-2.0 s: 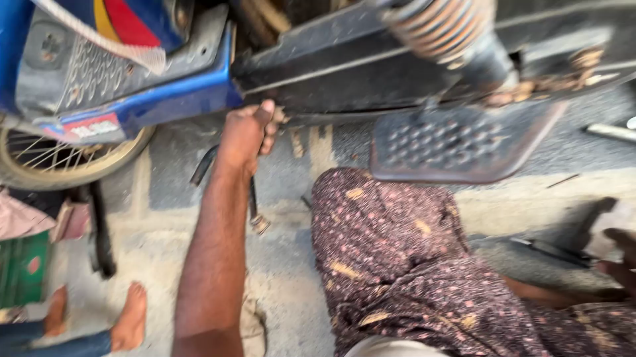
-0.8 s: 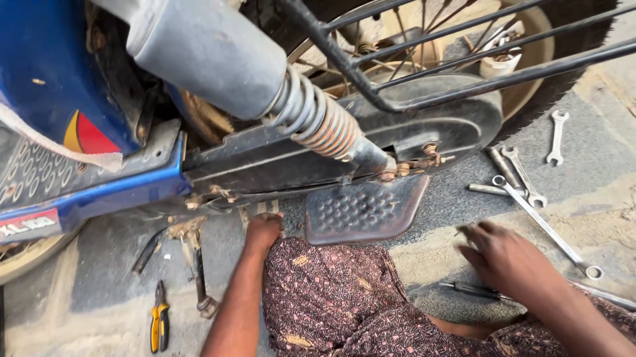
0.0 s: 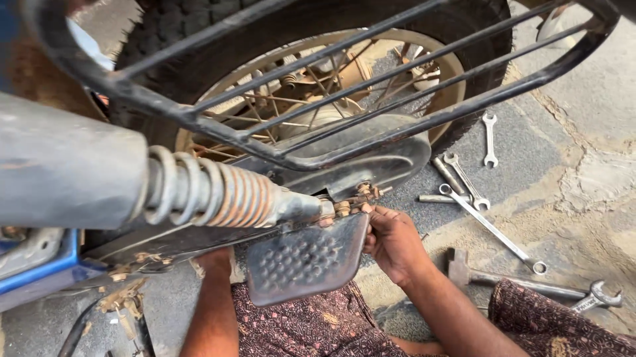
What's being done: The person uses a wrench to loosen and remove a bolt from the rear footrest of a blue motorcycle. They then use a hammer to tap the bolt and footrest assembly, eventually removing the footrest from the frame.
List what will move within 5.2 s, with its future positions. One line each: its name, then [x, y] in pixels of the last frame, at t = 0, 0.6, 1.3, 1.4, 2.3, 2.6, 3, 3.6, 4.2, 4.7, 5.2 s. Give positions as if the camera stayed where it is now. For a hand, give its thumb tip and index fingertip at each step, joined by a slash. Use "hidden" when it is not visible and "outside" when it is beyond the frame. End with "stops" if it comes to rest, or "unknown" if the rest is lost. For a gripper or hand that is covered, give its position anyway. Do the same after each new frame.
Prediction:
flat dark metal wrench: hidden hidden hidden hidden hidden hidden hidden hidden hidden [404, 228] [396, 211]
left hand: [231, 229]/[218, 221] [226, 226]/[213, 218] [221, 237]/[217, 238] [220, 237]/[216, 238] [234, 237]/[233, 234] [279, 224]/[267, 212] [326, 195]/[317, 182] [328, 241]/[322, 226] [354, 242]/[351, 226] [362, 259]/[362, 249] [370, 272]/[371, 267]
right hand: [370, 208]/[362, 217] [407, 226]/[415, 223] [426, 224]/[429, 215] [424, 224]/[428, 216] [418, 226]/[424, 222] [416, 222]/[423, 217] [412, 234]/[425, 218] [419, 239]/[425, 222] [377, 253]/[382, 246] [394, 230]/[389, 219] [391, 219]/[398, 208]

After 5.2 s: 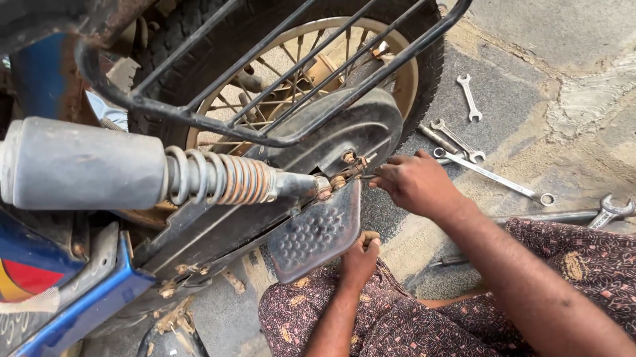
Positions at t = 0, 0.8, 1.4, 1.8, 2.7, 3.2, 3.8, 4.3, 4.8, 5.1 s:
flat dark metal wrench: [376, 178] [368, 174] [363, 183] [364, 190] [366, 172] [376, 172] [366, 186] [379, 191] [374, 185] [372, 188]
left hand: [378, 242]/[379, 237] [387, 245]/[386, 241] [256, 241]/[270, 234] [268, 236]/[279, 231] [272, 237]/[283, 233] [272, 238]/[285, 242] [273, 240]/[288, 244] [269, 239]/[282, 238] stops
right hand: [372, 185]/[377, 175] [364, 184]/[377, 179] [358, 184]/[362, 193] [367, 189]/[368, 196] [364, 181]/[377, 177] [362, 183]/[388, 176] [364, 185]/[373, 202] [379, 203]/[381, 193] [375, 197]/[375, 186] [371, 199]/[372, 187]

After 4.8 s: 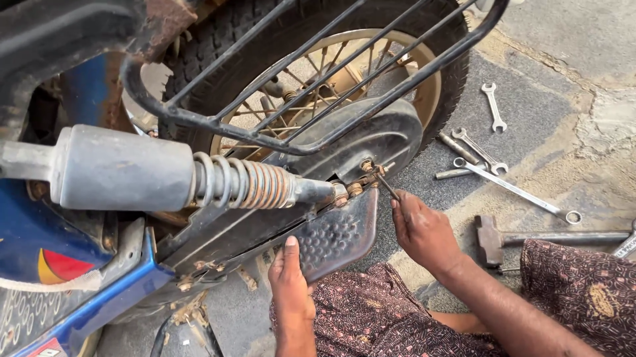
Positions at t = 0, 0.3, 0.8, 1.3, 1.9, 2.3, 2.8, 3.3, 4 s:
flat dark metal wrench: [394, 193] [392, 196] [392, 192] [391, 194] [387, 189] [397, 193] [391, 193] [387, 190] [383, 185]
left hand: [289, 239]/[301, 239] [289, 239]/[301, 238] [288, 240]/[303, 240] [289, 237]/[303, 239] [288, 237]/[303, 240] [288, 237]/[303, 239] [288, 239]/[302, 239] [287, 239]/[302, 240] [291, 237]/[300, 256]
right hand: [394, 205]/[395, 194] [390, 207]/[391, 195] [390, 201]/[390, 192] [388, 202]/[388, 193] [397, 213]/[401, 212] [413, 227]/[411, 205] [395, 210]/[395, 192] [389, 204]/[387, 186] [397, 214]/[398, 185]

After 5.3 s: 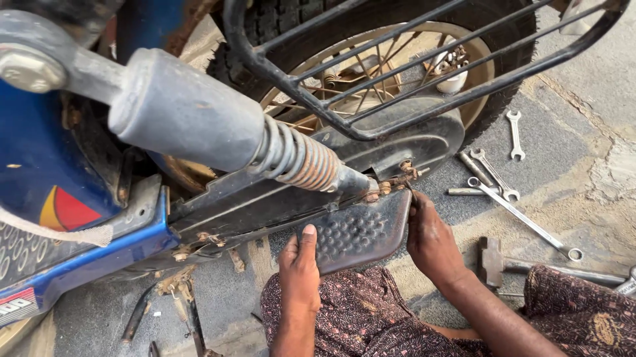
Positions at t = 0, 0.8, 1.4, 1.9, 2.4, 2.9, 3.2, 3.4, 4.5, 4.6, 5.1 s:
right hand: [411, 212]/[413, 193] [415, 213]/[418, 184] [425, 220]/[424, 188] [432, 231]/[431, 209] [412, 211]/[414, 191] [417, 225]/[420, 181] [415, 221]/[421, 192] [430, 228]/[428, 208] [410, 217]/[413, 183] [410, 218]/[415, 182] [422, 228]/[420, 177]

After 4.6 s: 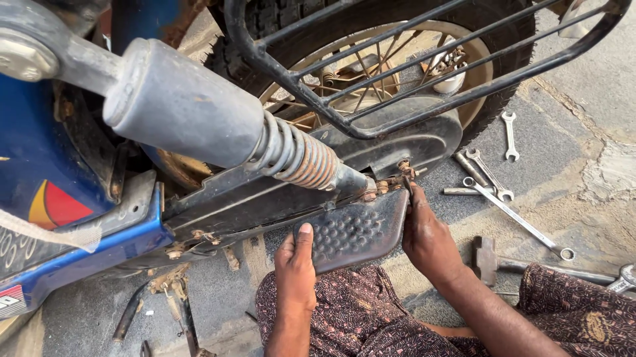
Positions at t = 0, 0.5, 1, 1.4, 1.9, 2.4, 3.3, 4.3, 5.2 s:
flat dark metal wrench: [409, 190] [409, 187] [410, 186] [409, 185] [422, 207] [445, 216] [427, 188] [423, 187] [458, 163]
left hand: [305, 227]/[316, 241] [304, 226]/[316, 238] [305, 229]/[317, 239] [305, 230]/[317, 243] [302, 228]/[316, 237] [300, 232]/[312, 235] [356, 184]/[285, 152] [360, 172]/[343, 163] [359, 168]/[344, 162]
right hand: [409, 218]/[414, 182] [420, 228]/[418, 177] [425, 227]/[417, 184] [426, 224]/[418, 189] [432, 238]/[431, 210] [443, 223]/[440, 220] [441, 191]/[432, 186] [422, 187]/[438, 191] [473, 181]/[446, 165]

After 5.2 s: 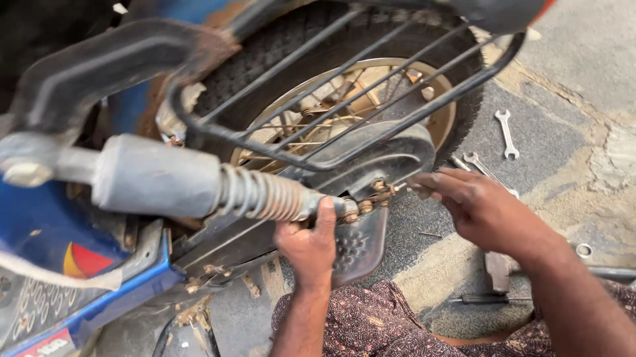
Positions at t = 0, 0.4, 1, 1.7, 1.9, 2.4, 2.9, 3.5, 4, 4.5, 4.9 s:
flat dark metal wrench: [417, 184] [389, 186] [417, 165] [381, 194] [382, 192] [392, 218] [397, 216] [397, 222] [391, 226] [386, 227] [383, 229]
left hand: [327, 200]/[315, 196] [323, 200]/[306, 194] [319, 204]/[300, 197] [316, 208]/[294, 198] [317, 207]/[297, 199] [340, 221]/[340, 228] [385, 196]/[377, 212] [388, 200]/[374, 213] [383, 202]/[372, 214] stops
right hand: [433, 199]/[407, 187] [400, 190]/[390, 180] [395, 188]/[392, 179] [374, 191]/[384, 194] [376, 189]/[390, 196] [381, 205]/[384, 200] [400, 223]/[399, 217] [410, 244]/[408, 250] [398, 249]/[405, 250] [390, 253]/[400, 268] [391, 248]/[393, 267]

